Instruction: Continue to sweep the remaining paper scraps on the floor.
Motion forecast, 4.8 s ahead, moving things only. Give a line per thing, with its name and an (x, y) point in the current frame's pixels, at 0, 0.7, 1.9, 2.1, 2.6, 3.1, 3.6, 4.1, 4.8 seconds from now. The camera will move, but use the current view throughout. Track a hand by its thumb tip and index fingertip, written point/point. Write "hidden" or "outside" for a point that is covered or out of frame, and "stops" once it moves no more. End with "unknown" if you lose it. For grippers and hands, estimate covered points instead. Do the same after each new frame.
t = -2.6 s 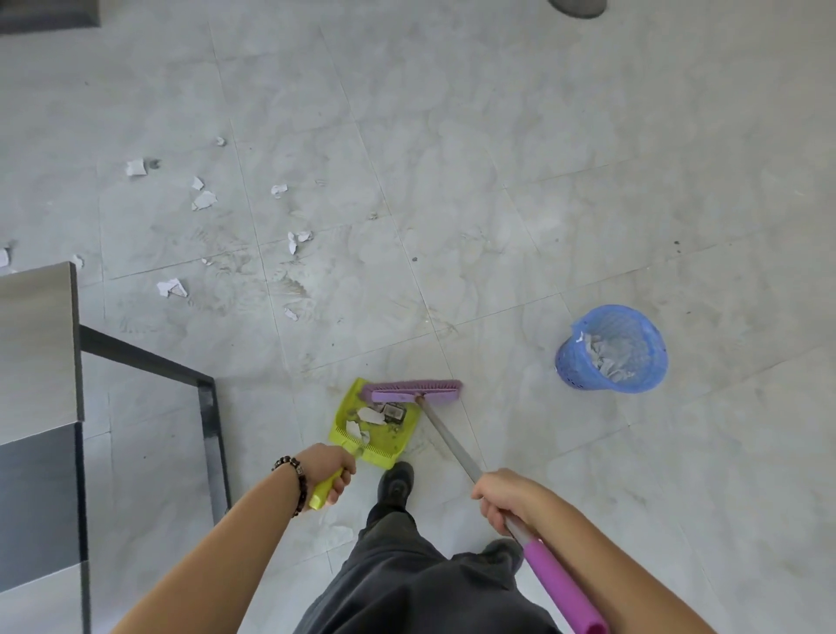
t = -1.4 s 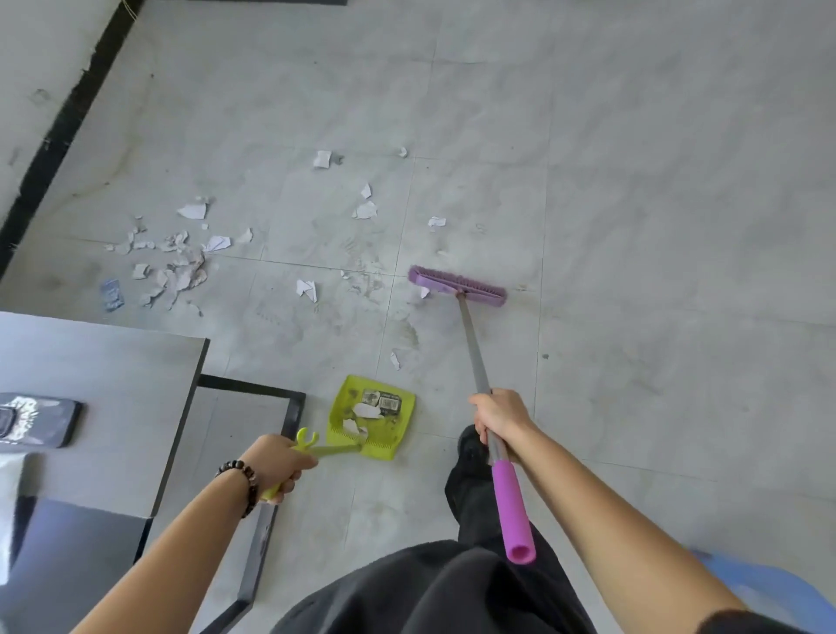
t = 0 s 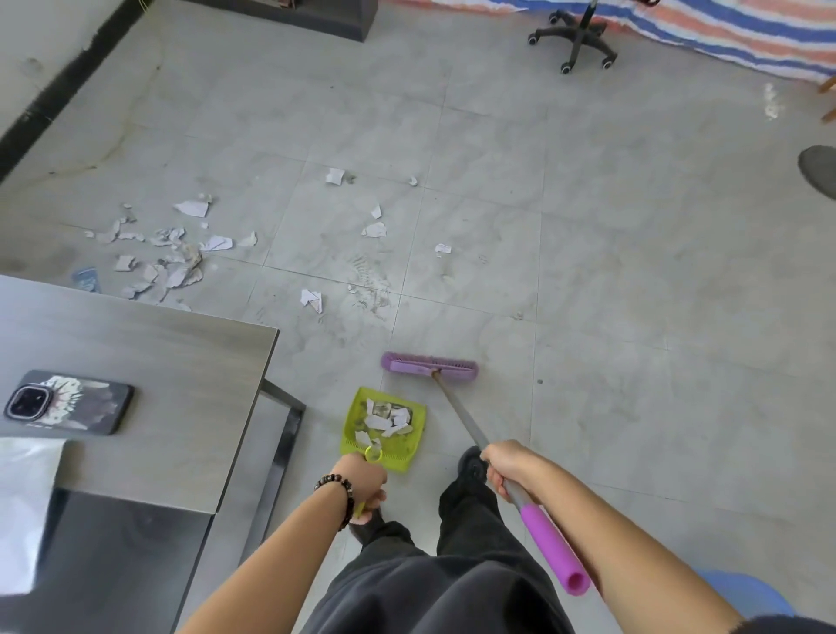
purple broom with metal handle: (470, 425) (513, 298) (494, 189) (441, 169) (417, 170) (496, 149) (489, 88) (468, 41) (461, 75)
lime green long-handled dustpan: (383, 430) (400, 338) (441, 263) (438, 254) (423, 213) (455, 223) (450, 149) (423, 107) (401, 129)
left hand: (373, 481)/(376, 482) (377, 382)/(380, 376) (433, 295)/(436, 291) (438, 292)/(441, 286) (474, 253)/(469, 250) (478, 257)/(478, 248) (468, 191)/(471, 185) (440, 142)/(443, 140) (401, 157)/(402, 149)
right hand: (487, 466)/(487, 474) (519, 331)/(534, 328) (517, 204)/(524, 188) (462, 186)/(469, 181) (450, 170)/(450, 182) (506, 139)/(513, 129) (502, 95)/(513, 88) (476, 57)/(480, 54) (476, 70)/(479, 66)

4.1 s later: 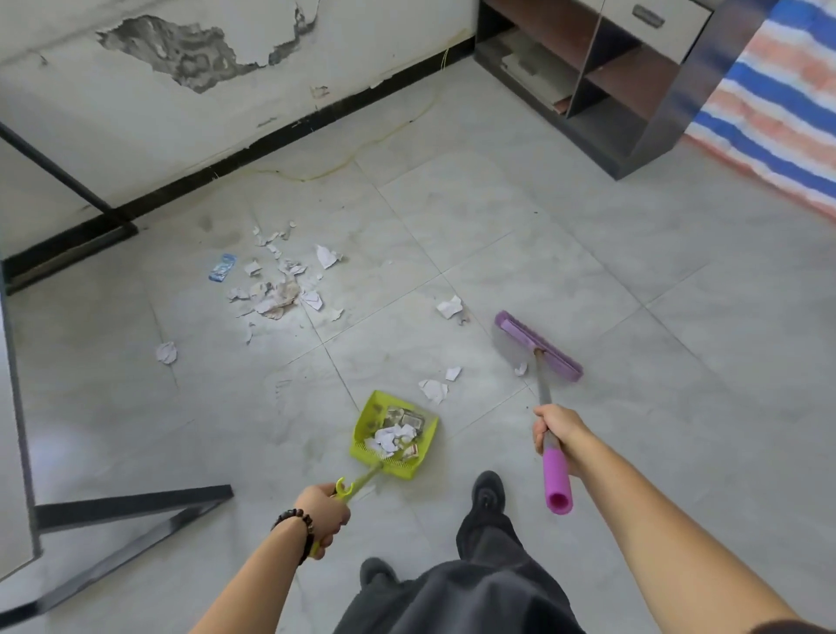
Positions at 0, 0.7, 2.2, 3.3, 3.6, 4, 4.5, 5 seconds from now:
purple broom with metal handle: (543, 390) (425, 470) (457, 295) (312, 202) (269, 177) (260, 234) (243, 220) (195, 210)
lime green long-handled dustpan: (393, 435) (330, 448) (385, 309) (242, 269) (208, 269) (197, 271) (198, 277) (163, 303)
left hand: (337, 518)/(351, 512) (290, 488)/(295, 482) (316, 347)/(329, 343) (226, 328)/(240, 324) (190, 319)/(203, 313) (194, 304)/(205, 303) (179, 319)/(180, 311) (164, 349)/(162, 341)
right hand: (540, 417)/(538, 425) (450, 483)/(451, 487) (474, 303)/(481, 296) (326, 225)/(324, 212) (276, 189)/(276, 186) (277, 248)/(272, 245) (259, 225)/(259, 217) (218, 229)/(219, 231)

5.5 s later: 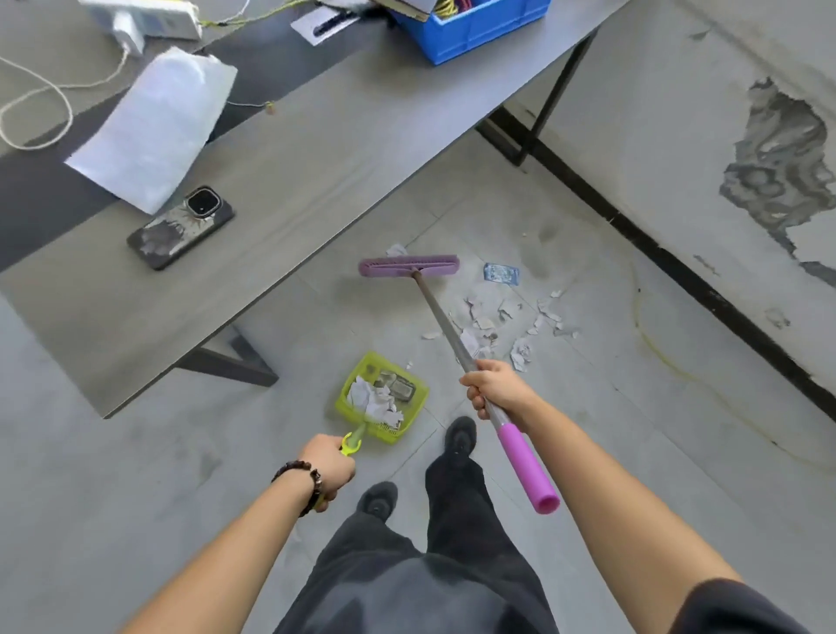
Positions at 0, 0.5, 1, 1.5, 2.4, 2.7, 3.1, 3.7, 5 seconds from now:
purple broom with metal handle: (457, 346) (454, 284) (482, 347) (477, 372) (568, 404) (579, 319) (575, 368) (541, 372) (642, 377)
lime green long-handled dustpan: (380, 397) (412, 334) (411, 345) (390, 397) (450, 393) (479, 376) (479, 373) (453, 410) (514, 397)
pile of white paper scraps: (494, 327) (494, 327) (494, 327) (494, 327) (556, 362) (558, 344) (556, 349) (533, 370) (543, 365)
small blue wrapper: (500, 273) (500, 273) (500, 273) (500, 273) (500, 273) (500, 273) (507, 289) (528, 342) (544, 337)
left hand: (334, 472)/(349, 465) (352, 440)/(379, 418) (352, 438)/(381, 416) (356, 454)/(358, 454) (396, 441)/(412, 425) (417, 435)/(431, 414) (410, 422)/(427, 408) (366, 458)/(386, 436) (451, 436)/(467, 426)
right hand: (466, 385)/(466, 376) (488, 312)/(482, 319) (537, 396)/(550, 414) (519, 425)/(527, 458) (613, 469)/(616, 488) (583, 368)/(583, 377) (595, 427)/(592, 443) (573, 431)/(570, 443) (644, 409)/(640, 421)

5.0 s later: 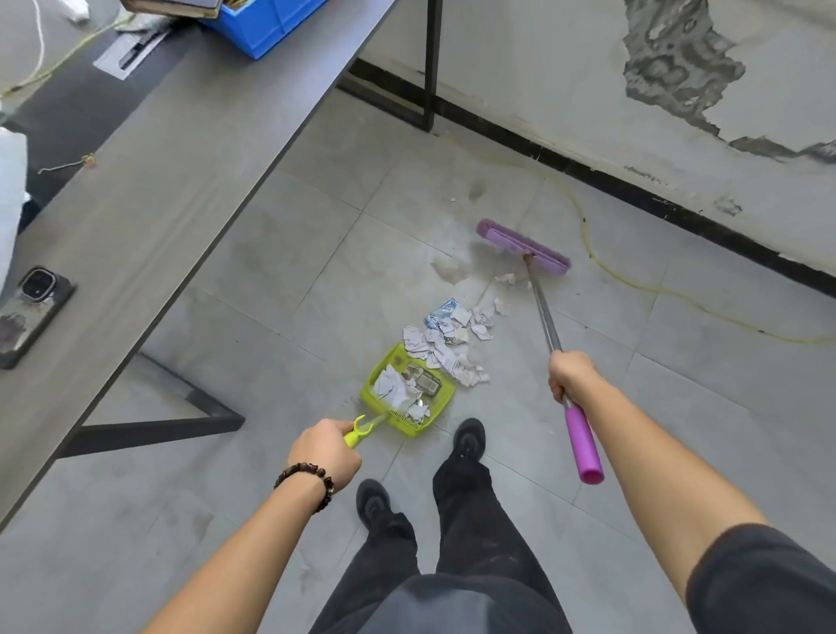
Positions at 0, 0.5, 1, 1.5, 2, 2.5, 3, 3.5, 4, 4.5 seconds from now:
purple broom with metal handle: (549, 327) (523, 372) (571, 399) (529, 475) (519, 533) (550, 413) (495, 446) (522, 475) (474, 422) (503, 499)
lime green long-handled dustpan: (408, 391) (411, 386) (402, 418) (397, 442) (389, 461) (393, 436) (400, 425) (395, 438) (376, 451) (375, 459)
pile of white paper scraps: (448, 342) (452, 342) (456, 371) (452, 383) (409, 409) (408, 400) (411, 392) (396, 422) (384, 426) (379, 441)
small blue wrapper: (441, 314) (444, 308) (430, 403) (430, 403) (430, 403) (430, 403) (430, 403) (430, 403) (430, 403) hidden
left hand: (340, 454)/(364, 435) (343, 450)/(368, 429) (336, 452)/(362, 442) (339, 468)/(358, 466) (354, 473)/(363, 470) (338, 492)/(355, 490) (343, 472)/(359, 473) (335, 485)/(354, 480) (307, 504)/(329, 494) (300, 505)/(320, 497)
right hand: (560, 359)/(556, 374) (529, 409)/(524, 417) (577, 425)/(582, 437) (520, 523)/(506, 519) (552, 560)/(565, 579) (557, 426)/(567, 444) (498, 499)/(491, 502) (547, 502)/(559, 509) (479, 471)/(471, 473) (528, 534)/(539, 536)

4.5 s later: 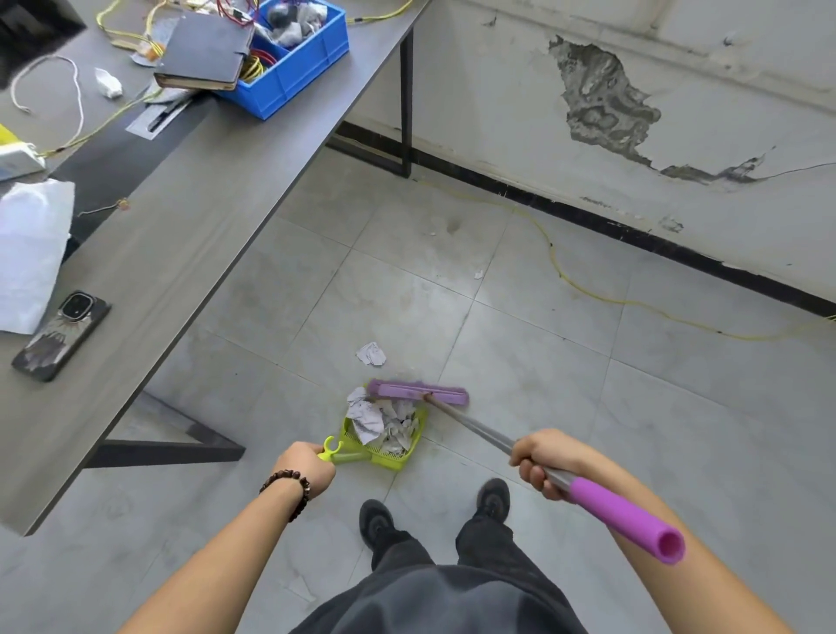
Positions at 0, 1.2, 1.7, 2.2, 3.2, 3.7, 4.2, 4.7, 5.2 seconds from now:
purple broom with metal handle: (494, 438) (476, 419) (448, 430) (453, 493) (529, 304) (514, 218) (528, 322) (532, 308) (503, 313)
lime green long-handled dustpan: (383, 430) (359, 437) (365, 436) (360, 447) (452, 314) (464, 270) (443, 286) (419, 306) (413, 305)
pile of white paper scraps: (384, 424) (360, 430) (365, 428) (363, 444) (453, 313) (464, 269) (443, 285) (420, 304) (413, 302)
small blue wrapper: hidden (384, 409) (444, 328) stops
left hand: (320, 471)/(337, 466) (302, 484)/(320, 479) (304, 488)/(317, 483) (332, 489)/(337, 483) (399, 367)/(413, 364) (423, 326)/(430, 313) (407, 330)/(411, 330) (368, 327)/(383, 324) (372, 328)/(374, 330)
right hand: (517, 466)/(525, 461) (502, 434)/(495, 433) (465, 463)/(462, 468) (481, 537)/(471, 536) (538, 329)/(529, 331) (524, 242)/(516, 247) (550, 350)/(554, 371) (542, 336)/(536, 343) (507, 341)/(494, 349)

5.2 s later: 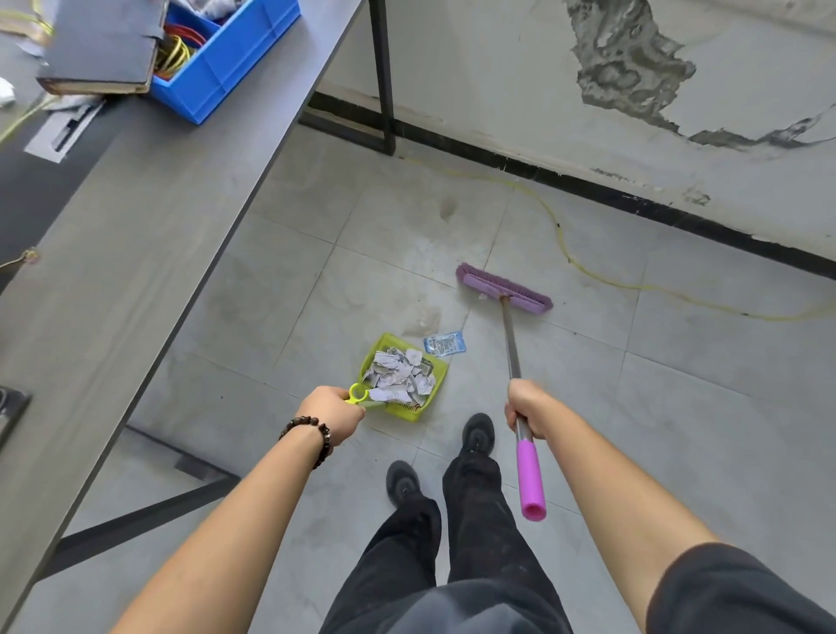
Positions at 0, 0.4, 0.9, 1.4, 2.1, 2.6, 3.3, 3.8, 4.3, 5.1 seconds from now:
purple broom with metal handle: (515, 366) (509, 429) (512, 377) (526, 430) (475, 449) (520, 457) (433, 400) (502, 440) (456, 437) (455, 477)
lime green long-handled dustpan: (402, 379) (395, 389) (383, 400) (376, 418) (363, 446) (361, 460) (354, 466) (350, 478) (359, 466) (371, 492)
pile of white paper scraps: (402, 375) (396, 388) (385, 398) (376, 417) (363, 443) (360, 456) (354, 465) (349, 476) (360, 464) (372, 490)
small blue wrapper: (444, 344) (444, 344) (444, 344) (436, 357) (419, 384) (405, 419) (393, 414) (389, 434) (403, 417) hidden
left hand: (354, 413)/(356, 421) (351, 409)/(351, 409) (330, 432)/(337, 435) (314, 433)/(325, 436) (294, 487)/(311, 492) (292, 490)/(303, 483) (286, 536)/(305, 528) (286, 522)/(295, 514) (300, 528)/(310, 515) (359, 570)/(358, 549)
right hand: (520, 402)/(505, 412) (533, 450)/(540, 461) (526, 402)/(528, 413) (548, 433)/(561, 449) (499, 493)/(491, 501) (549, 474)/(549, 484) (453, 420)/(450, 433) (535, 457)/(532, 462) (470, 488)/(454, 485) (494, 498)/(497, 493)

